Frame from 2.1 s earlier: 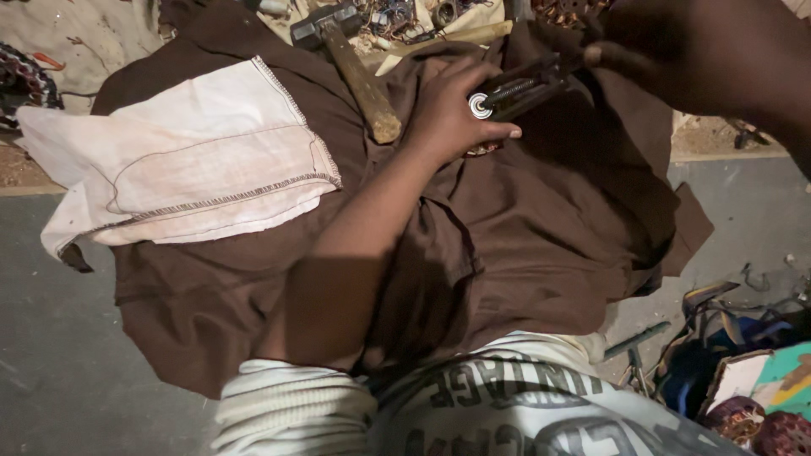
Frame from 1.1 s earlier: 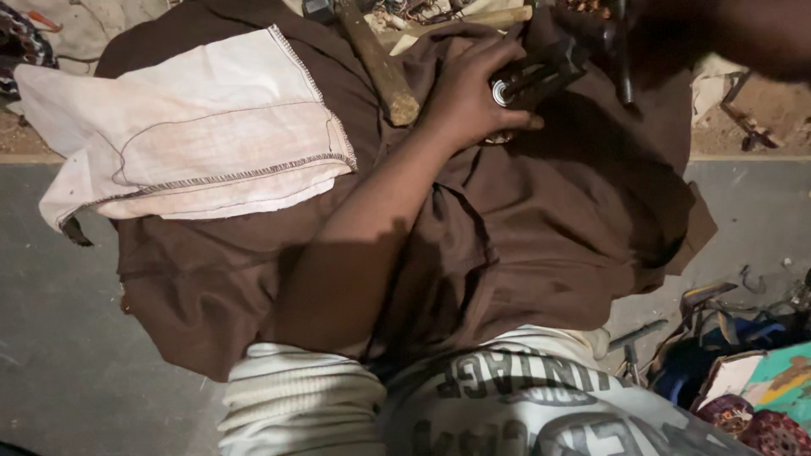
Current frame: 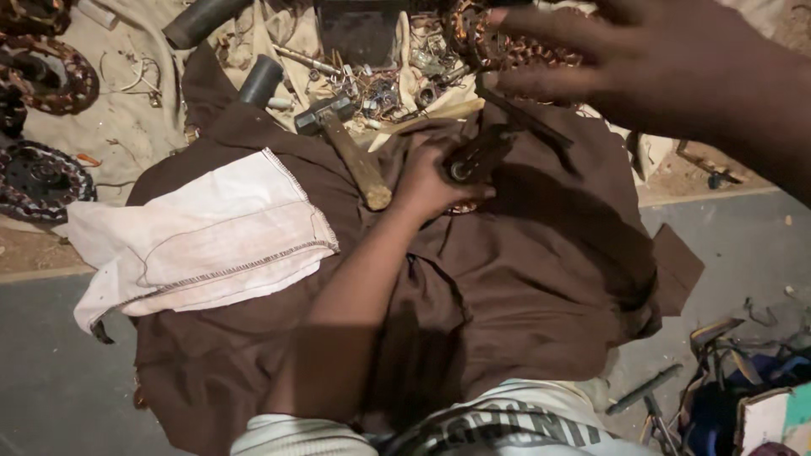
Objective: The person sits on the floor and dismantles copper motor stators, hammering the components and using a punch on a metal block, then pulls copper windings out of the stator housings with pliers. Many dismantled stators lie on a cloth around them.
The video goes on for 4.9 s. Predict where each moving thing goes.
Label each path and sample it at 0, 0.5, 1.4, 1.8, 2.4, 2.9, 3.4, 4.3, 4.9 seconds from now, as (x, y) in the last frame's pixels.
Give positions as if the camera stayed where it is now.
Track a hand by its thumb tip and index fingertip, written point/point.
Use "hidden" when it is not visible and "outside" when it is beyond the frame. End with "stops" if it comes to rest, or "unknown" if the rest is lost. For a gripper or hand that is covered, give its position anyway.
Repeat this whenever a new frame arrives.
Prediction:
metal bearing puller with T-handle: (484, 148) (479, 150) (470, 149) (450, 142) (442, 143) (442, 139) (454, 139) (451, 139) hidden
small copper-wound stator with shaft: (464, 199) (462, 198) (458, 198) (452, 198) (445, 198) (447, 199) (458, 195) (454, 206) (460, 189)
left hand: (488, 198)/(472, 150) (484, 192)/(457, 137) (502, 170)/(488, 140) (431, 128)/(443, 126) (455, 161)/(452, 140) (458, 161)/(454, 152) (471, 161)/(464, 146) (468, 166)/(464, 155) (472, 161)/(453, 166)
right hand: (573, 70)/(500, 70) (557, 61)/(491, 53) (509, 150)/(464, 112) (454, 101)/(465, 52) (464, 107)/(411, 77) (456, 123)/(431, 96) (467, 123)/(418, 99) (435, 75)/(434, 72) (443, 119)/(452, 103)

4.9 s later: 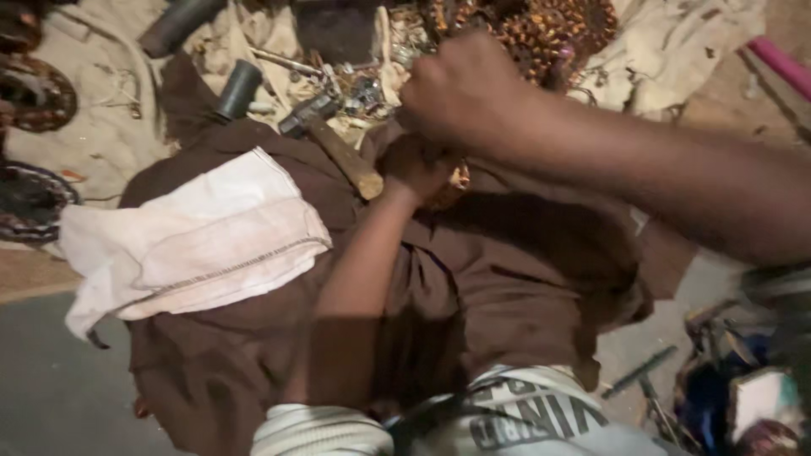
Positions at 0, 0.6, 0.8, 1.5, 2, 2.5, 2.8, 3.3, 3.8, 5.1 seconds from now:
metal bearing puller with T-handle: hidden hidden hidden (434, 140) (438, 142) (441, 145) (440, 148) (410, 136) (424, 151) (408, 147)
small copper-wound stator with shaft: (451, 182) (442, 178) (439, 190) (438, 181) (441, 196) (446, 190) (446, 193) hidden hidden (431, 200)
left hand: (461, 153)/(442, 159) (450, 141)/(445, 134) (446, 154)/(441, 131) (452, 140)/(431, 136) (460, 176)/(448, 138) (464, 163)/(444, 151) (459, 161)/(454, 143) (442, 143)/(438, 125) (426, 152)/(424, 135) (435, 158)/(423, 156)
right hand: (425, 114)/(434, 98) (404, 98)/(434, 67) (402, 110)/(413, 64) (455, 145)/(409, 94) (413, 129)/(435, 119) (497, 160)/(423, 72) (501, 168)/(390, 70) (370, 150)/(440, 84) (403, 147)/(431, 139) (415, 162)/(400, 76)

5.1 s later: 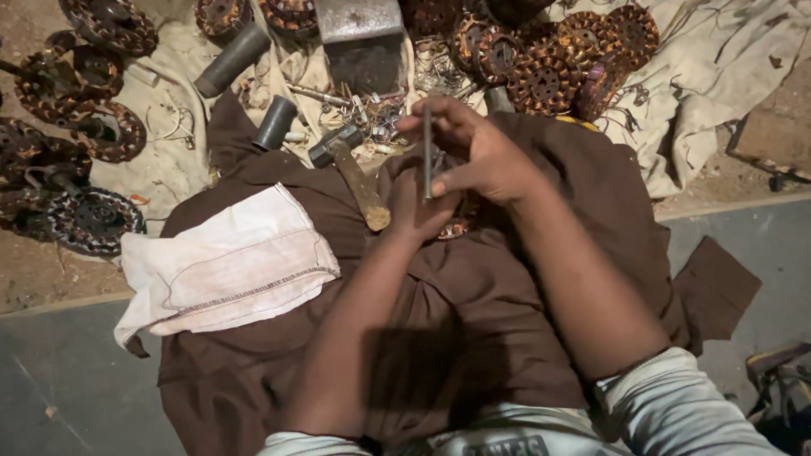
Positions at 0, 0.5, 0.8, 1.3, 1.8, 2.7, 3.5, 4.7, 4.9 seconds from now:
metal bearing puller with T-handle: (431, 171) (424, 159) (433, 173) (429, 171) (422, 169) (434, 177) (452, 167) (447, 183) (447, 179)
left hand: (460, 181)/(450, 178) (456, 184)/(451, 171) (459, 186)/(453, 164) (456, 187)/(434, 156) (418, 160)/(439, 149) (462, 202)/(451, 172) (462, 191)/(447, 181) (470, 209)/(457, 176) (466, 204)/(464, 174)
right hand: (432, 189)/(420, 106) (411, 209)/(447, 186) (465, 184)/(463, 118) (437, 199)/(415, 118) (395, 182)/(439, 122) (447, 213)/(408, 97) (420, 172)/(467, 141) (462, 223)/(464, 76) (450, 220)/(470, 73)

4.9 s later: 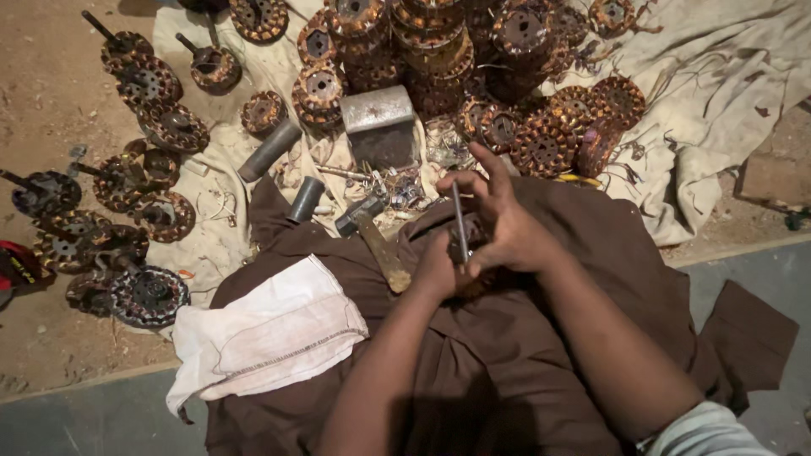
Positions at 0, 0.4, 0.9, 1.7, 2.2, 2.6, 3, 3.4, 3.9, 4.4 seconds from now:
metal bearing puller with T-handle: (463, 238) (460, 230) (463, 228) (444, 208) (432, 195) (496, 193) (507, 198) (495, 209) (497, 210) (440, 307)
small copper-wound stator with shaft: (470, 281) (472, 279) (475, 277) (470, 257) (467, 242) (462, 227) (458, 212) stops
left hand: (483, 260)/(478, 233) (479, 235)/(470, 218) (490, 249)/(481, 230) (493, 246)/(492, 226) (454, 203)/(443, 194) (474, 215)/(466, 192) (411, 233)/(436, 230) (425, 232)/(445, 235) (377, 181)/(404, 207) (530, 199)/(493, 202)
right hand: (468, 278)/(475, 147) (420, 248)/(494, 192) (477, 209)/(483, 172) (437, 273)/(460, 268) (503, 200)/(468, 182) (525, 175)/(482, 170) (536, 189)/(492, 174) (528, 200)/(470, 189) (539, 191)/(462, 205) (421, 289)/(409, 318)

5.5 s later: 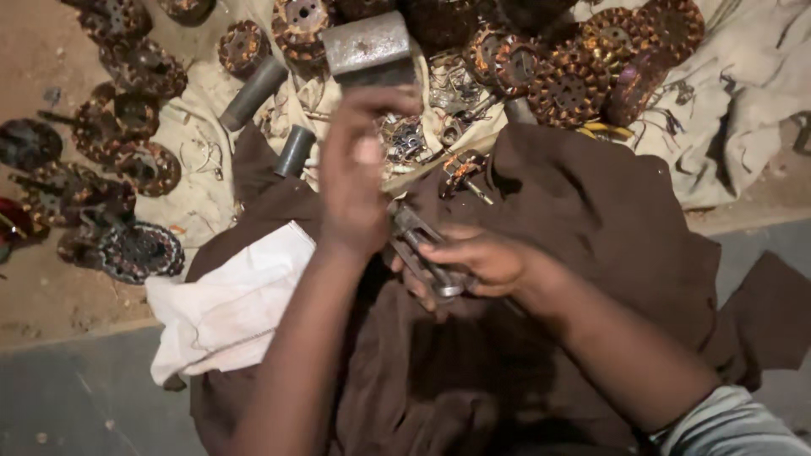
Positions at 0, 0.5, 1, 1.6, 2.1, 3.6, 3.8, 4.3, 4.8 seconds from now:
metal bearing puller with T-handle: (424, 247) (443, 200) (450, 238) (442, 280) (430, 299) (530, 124) (554, 117) (534, 91) (541, 123)
small steel ball bearing: (449, 289) (470, 248) (499, 283) (498, 298) (497, 310) (446, 255) hidden hidden hidden
left hand: (365, 158)/(395, 133) (338, 145)/(386, 122) (382, 158)/(437, 174) (369, 137)/(434, 191) (439, 181)/(443, 195) (432, 171)/(438, 192) (467, 207)/(447, 218) (421, 233)/(429, 215) (428, 204)/(432, 197)
right hand: (430, 251)/(402, 269) (452, 199)/(430, 230) (467, 230)/(427, 269) (451, 275)/(421, 299) (459, 299)/(431, 323) (549, 112)/(495, 126) (580, 101)/(543, 109) (514, 120)/(554, 70) (446, 168)/(439, 153)

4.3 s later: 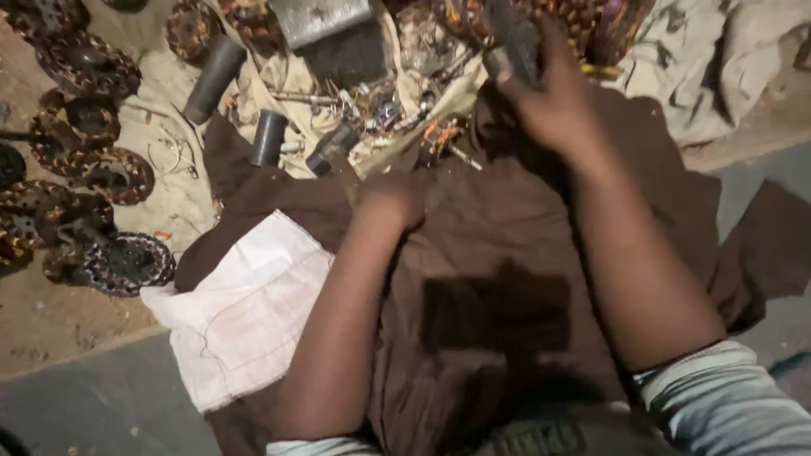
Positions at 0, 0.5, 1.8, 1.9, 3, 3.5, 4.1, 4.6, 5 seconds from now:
metal bearing puller with T-handle: (513, 38) (520, 69) stops
small steel ball bearing: hidden hidden hidden hidden (404, 65) (388, 70) (324, 92) (334, 84) (335, 105)
left hand: (413, 204)/(419, 185) (416, 174)/(420, 166) (288, 73)/(295, 79) (302, 72)/(305, 78) (375, 79)/(379, 71) (398, 89)/(379, 64) (339, 74)/(335, 97) (347, 75)/(334, 71) (285, 77)/(304, 81)
right hand: (494, 73)/(533, 10) (431, 134)/(421, 118) (423, 136)/(411, 108) (422, 146)/(408, 114) (401, 77)/(405, 68) (390, 62)/(393, 68) (431, 42)/(432, 33) (439, 11)/(446, 5) (398, 47)/(395, 34)

